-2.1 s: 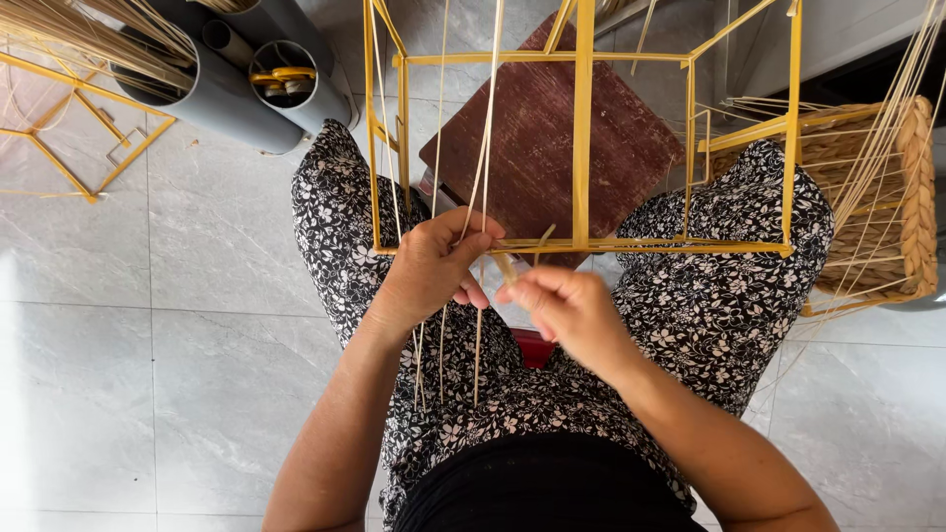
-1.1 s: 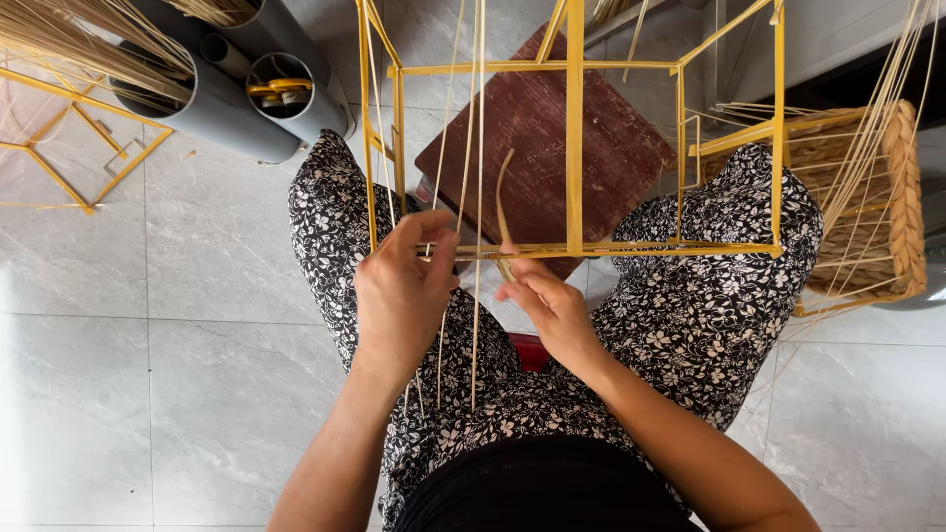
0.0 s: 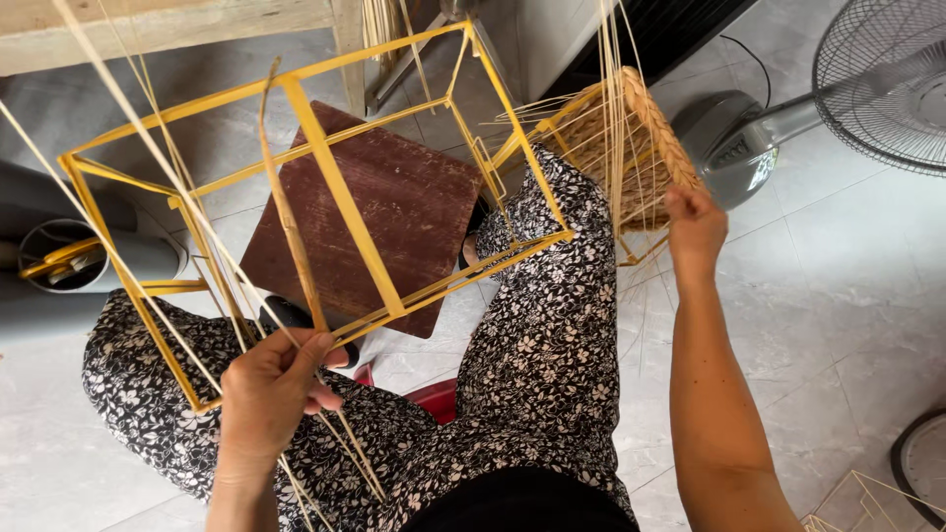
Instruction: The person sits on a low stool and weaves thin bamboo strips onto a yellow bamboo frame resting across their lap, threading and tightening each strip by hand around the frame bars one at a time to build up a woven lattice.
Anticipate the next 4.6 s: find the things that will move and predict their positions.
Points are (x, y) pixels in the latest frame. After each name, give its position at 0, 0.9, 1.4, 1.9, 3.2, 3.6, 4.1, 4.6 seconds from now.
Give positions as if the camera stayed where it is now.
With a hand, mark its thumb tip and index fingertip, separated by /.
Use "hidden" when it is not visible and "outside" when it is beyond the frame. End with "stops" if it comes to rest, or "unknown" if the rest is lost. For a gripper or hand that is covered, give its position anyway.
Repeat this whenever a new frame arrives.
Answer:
yellow rectangular basket frame: (333, 192) (353, 188) (348, 197) (353, 204) (353, 210) (357, 213) (363, 219) (368, 214)
flat tan binding strip: (285, 207) (299, 204) (296, 208) (288, 221) (287, 230) (293, 237) (302, 243) (319, 285)
thin pale bamboo stick: hidden (692, 255) (642, 230) (565, 192) (317, 262) (324, 270) (348, 295) (354, 293)
left hand: (323, 337)/(332, 340) (337, 335)/(346, 338) (337, 335)/(345, 336) (338, 338)/(339, 330) (339, 337)/(335, 338) (338, 334)/(330, 330) (340, 331)/(329, 323) (341, 337)/(356, 325)
right hand: (667, 182)/(670, 178) (690, 210)/(689, 215) unknown

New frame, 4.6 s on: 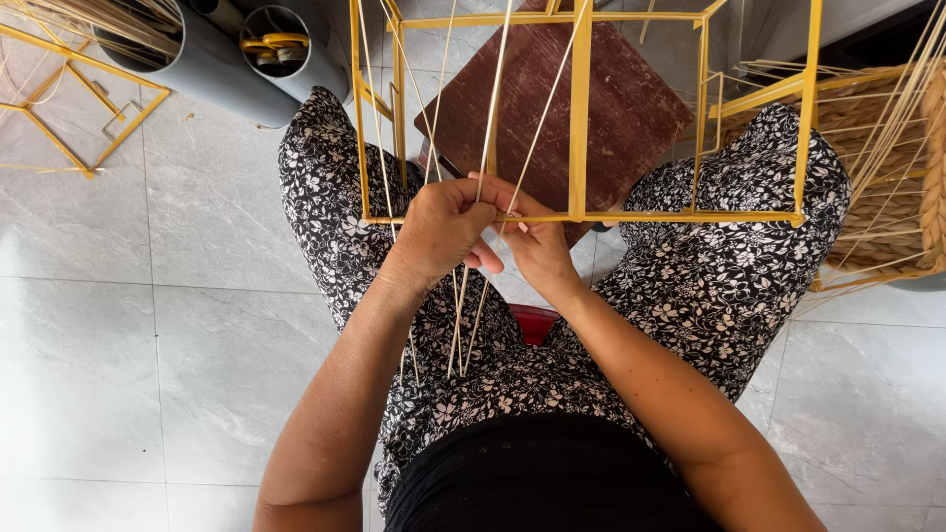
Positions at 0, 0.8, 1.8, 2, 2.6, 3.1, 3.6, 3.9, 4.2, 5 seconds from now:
yellow rectangular basket frame: (579, 92) (575, 86) (575, 77) (580, 69) (574, 50) (585, 58) (587, 61) (585, 63) (601, 78) (595, 93)
flat tan binding strip: (492, 148) (585, 327) (582, 285) (590, 181) (559, 99) (567, 100) (570, 101) (569, 104) (575, 110) (532, 102)
thin pale bamboo stick: (525, 170) (479, 164) (503, 140) (512, 132) (494, 83) (505, 85) (508, 101) (511, 108) (524, 144) (517, 154)
thin pale bamboo stick: hidden hidden hidden hidden hidden (944, 174) (919, 233) outside (905, 261) (548, 163)
left hand: (493, 209)/(509, 204) (504, 216)/(493, 212) (492, 214)/(492, 172) (516, 214)/(524, 200) (519, 209)/(521, 213) (528, 210)/(529, 216) (530, 212)/(534, 218) (530, 213)/(532, 223) (538, 207)/(539, 207) (529, 202)/(528, 207)
right hand: (494, 217)/(482, 183) (573, 201)/(539, 216) (566, 212)/(545, 221) (586, 126)/(554, 128) (904, 197)/(908, 197) (905, 223)/(903, 226) (886, 275)/(883, 266) (914, 344)/(904, 340) outside (576, 207)/(572, 203)

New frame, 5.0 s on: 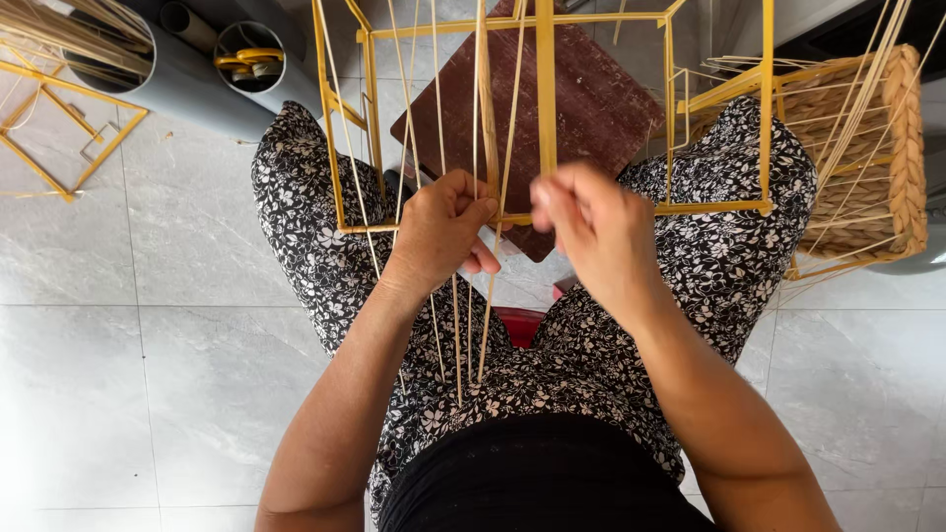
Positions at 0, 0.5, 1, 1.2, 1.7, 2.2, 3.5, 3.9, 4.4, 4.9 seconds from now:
yellow rectangular basket frame: (547, 92) (547, 109) (548, 94) (547, 90) (544, 82) (547, 83) (546, 82) (540, 66) stops
flat tan binding strip: (486, 103) (487, 123) (482, 143) (512, 219) (545, 271) (524, 180) (530, 241) (577, 241) (555, 110) (552, 114)
thin pale bamboo stick: (476, 155) (477, 158) (477, 158) (478, 153) (477, 144) (491, 145) (492, 140) (485, 144) (491, 123) (492, 129)
thin pale bamboo stick: (507, 163) (503, 191) (506, 172) (506, 168) (487, 163) (503, 161) (505, 166) (498, 156) stops
thin pale bamboo stick: hidden hidden hidden hidden hidden hidden hidden hidden (864, 135) (926, 172)
left hand: (491, 202)/(491, 206) (492, 206)/(478, 203) (491, 204)/(507, 201) (499, 200)/(504, 214) (508, 223)/(490, 205) (510, 202)/(499, 226) (474, 198)/(479, 179) (517, 222)/(523, 220) (521, 213)/(523, 219) (522, 211)/(524, 217)
right hand: (536, 204)/(533, 201) (502, 290)/(494, 298) (492, 234)/(482, 215) (503, 232)/(492, 230) (530, 203)/(516, 218) (514, 255)/(511, 230) (548, 257)/(533, 265) (602, 202)/(581, 193) (814, 190)/(825, 191) (879, 226)/(886, 219)

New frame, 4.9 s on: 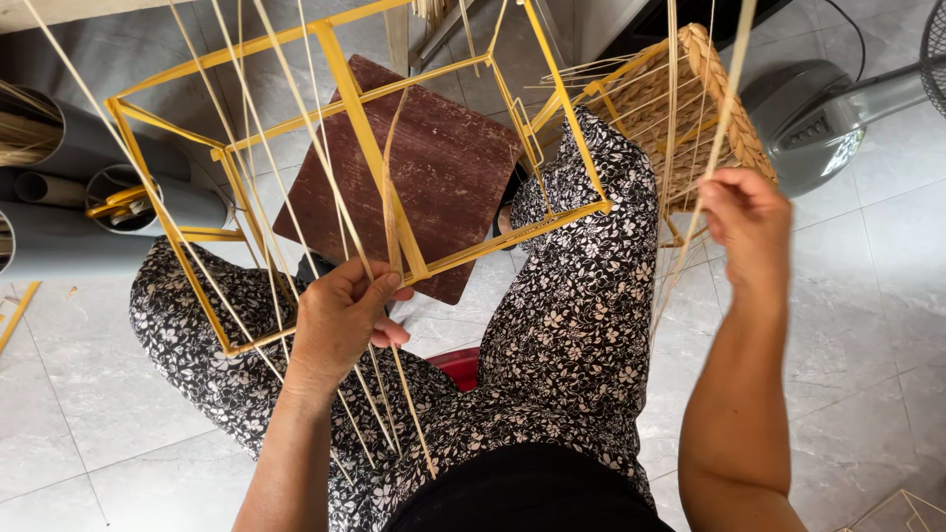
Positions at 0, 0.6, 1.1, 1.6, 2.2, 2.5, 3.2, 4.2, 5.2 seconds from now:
yellow rectangular basket frame: (362, 145) (372, 161) (375, 173) (371, 178) (374, 179) (376, 176) (372, 170) (371, 175) (363, 181)
flat tan binding strip: (389, 185) (372, 200) (363, 218) (358, 221) (354, 217) (342, 205) (407, 283) (428, 336) (391, 290)
thin pale bamboo stick: (338, 214) (328, 233) (327, 234) (326, 244) (329, 238) (330, 241) (334, 240) (339, 242) (329, 246)
thin pale bamboo stick: (350, 229) (362, 232) (362, 239) (360, 247) (362, 248) (363, 246) (364, 241) (389, 237) (398, 211)
thin pale bamboo stick: (720, 133) (548, 136) (379, 193) (377, 235) (383, 256) (389, 250) (383, 247) (378, 244) (373, 241)
left hand: (391, 276)/(400, 278) (388, 267)/(392, 270) (381, 267)/(380, 278) (379, 268)/(380, 278) (378, 276)/(371, 271) (378, 272)/(380, 254) (387, 264)/(398, 278) (395, 271)/(403, 297) (406, 298)/(397, 281)
right hand: (705, 187)/(708, 179) (680, 51)/(648, 87) (370, 172)/(373, 171) (431, 242)/(429, 258) (424, 332)/(411, 349) (431, 311)/(417, 287) (427, 290)/(415, 302) (440, 319)/(430, 290) (389, 247)/(381, 248)

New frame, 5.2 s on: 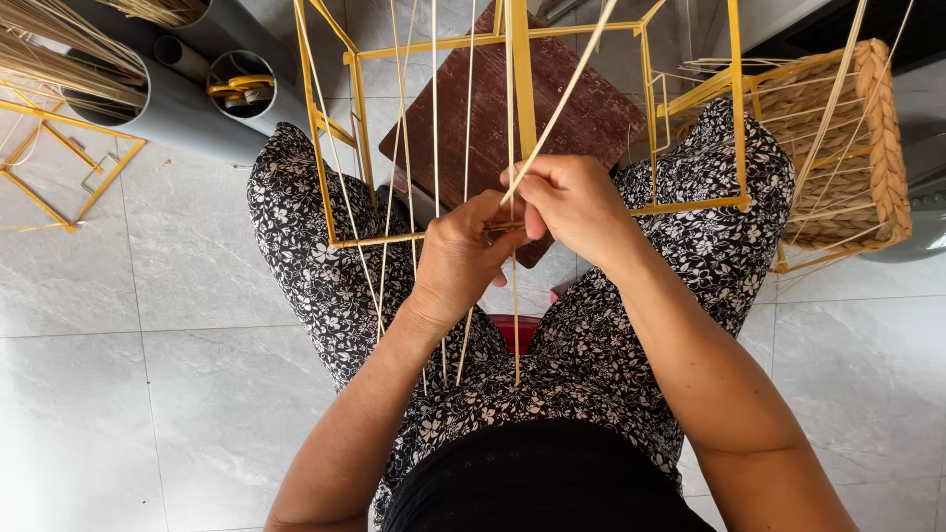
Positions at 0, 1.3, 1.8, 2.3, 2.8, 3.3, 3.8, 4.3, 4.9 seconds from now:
yellow rectangular basket frame: (525, 103) (530, 87) (531, 89) (529, 90) (525, 89) (525, 91) (533, 84) (539, 53) (540, 59)
flat tan binding strip: (510, 226) (597, 229) (589, 161) (546, 241) (585, 155) (559, 222) (592, 224) (571, 160) (565, 164)
thin pale bamboo stick: (467, 163) (459, 155) (469, 154) (467, 158) (467, 156) (468, 157) (470, 148) (479, 118) (481, 107)
thin pale bamboo stick: (540, 148) (530, 104) (536, 96) (531, 92) (528, 91) (556, 95) (546, 87) (555, 61) (563, 40)
thin pale bamboo stick: (511, 170) (521, 174) (526, 166) (522, 161) (519, 159) (519, 160) (503, 159) (519, 141) (516, 151)
left hand: (526, 238)/(523, 218) (513, 211)/(508, 200) (545, 217)/(537, 213) (536, 223)/(542, 211) (553, 207)/(540, 204) (546, 222)/(545, 211) (543, 221)/(538, 203) (572, 204)/(566, 202) (567, 213)/(563, 217)
right hand: (521, 182)/(507, 182) (598, 210)/(565, 204) (586, 232)/(595, 191) (543, 260)/(545, 261) (580, 230)/(571, 232) (549, 235)/(549, 226) (597, 209)/(577, 216) (675, 186)/(642, 184) (816, 198)/(814, 208)

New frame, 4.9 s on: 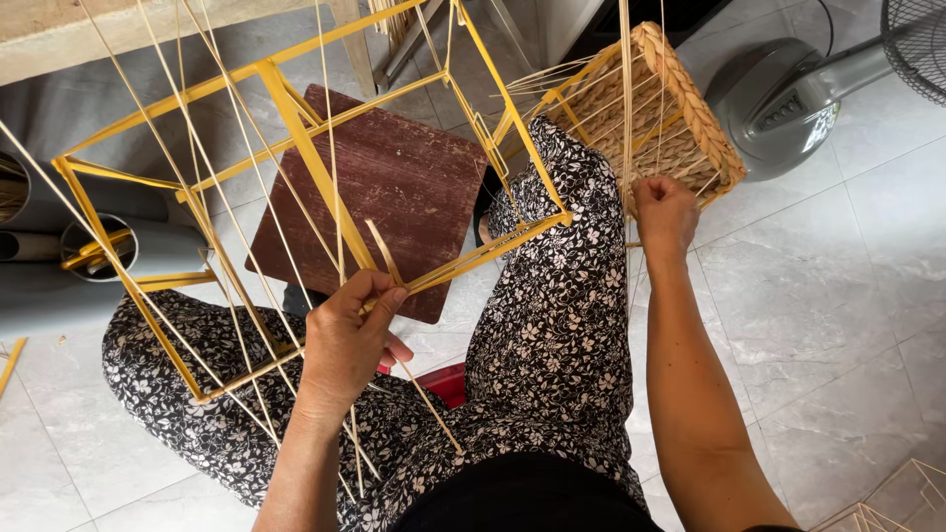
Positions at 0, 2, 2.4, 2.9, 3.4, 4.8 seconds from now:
yellow rectangular basket frame: (318, 177) (328, 196) (323, 197) (330, 210) (336, 216) (315, 198)
flat tan binding strip: (383, 251) (383, 246) (380, 254) (379, 249) (377, 257) (416, 300)
thin pale bamboo stick: (281, 236) (294, 261) (294, 267) (299, 279) (301, 284) (288, 267)
thin pale bamboo stick: (331, 155) (333, 197) (329, 197) (323, 215) (329, 220) (320, 197)
thin pale bamboo stick: (659, 118) (596, 169) (384, 181) (377, 234) (397, 275) (363, 252)
left hand: (401, 294)/(403, 294) (399, 286)/(400, 287) (397, 287)/(389, 291) (396, 290)/(381, 285) (394, 292)/(378, 268) (401, 301)/(393, 295)
right hand: (636, 179)/(640, 187) (680, 55)/(675, 54) (382, 167)/(381, 165) (392, 219)/(386, 207) (435, 345)/(438, 353) (430, 302)/(428, 312)

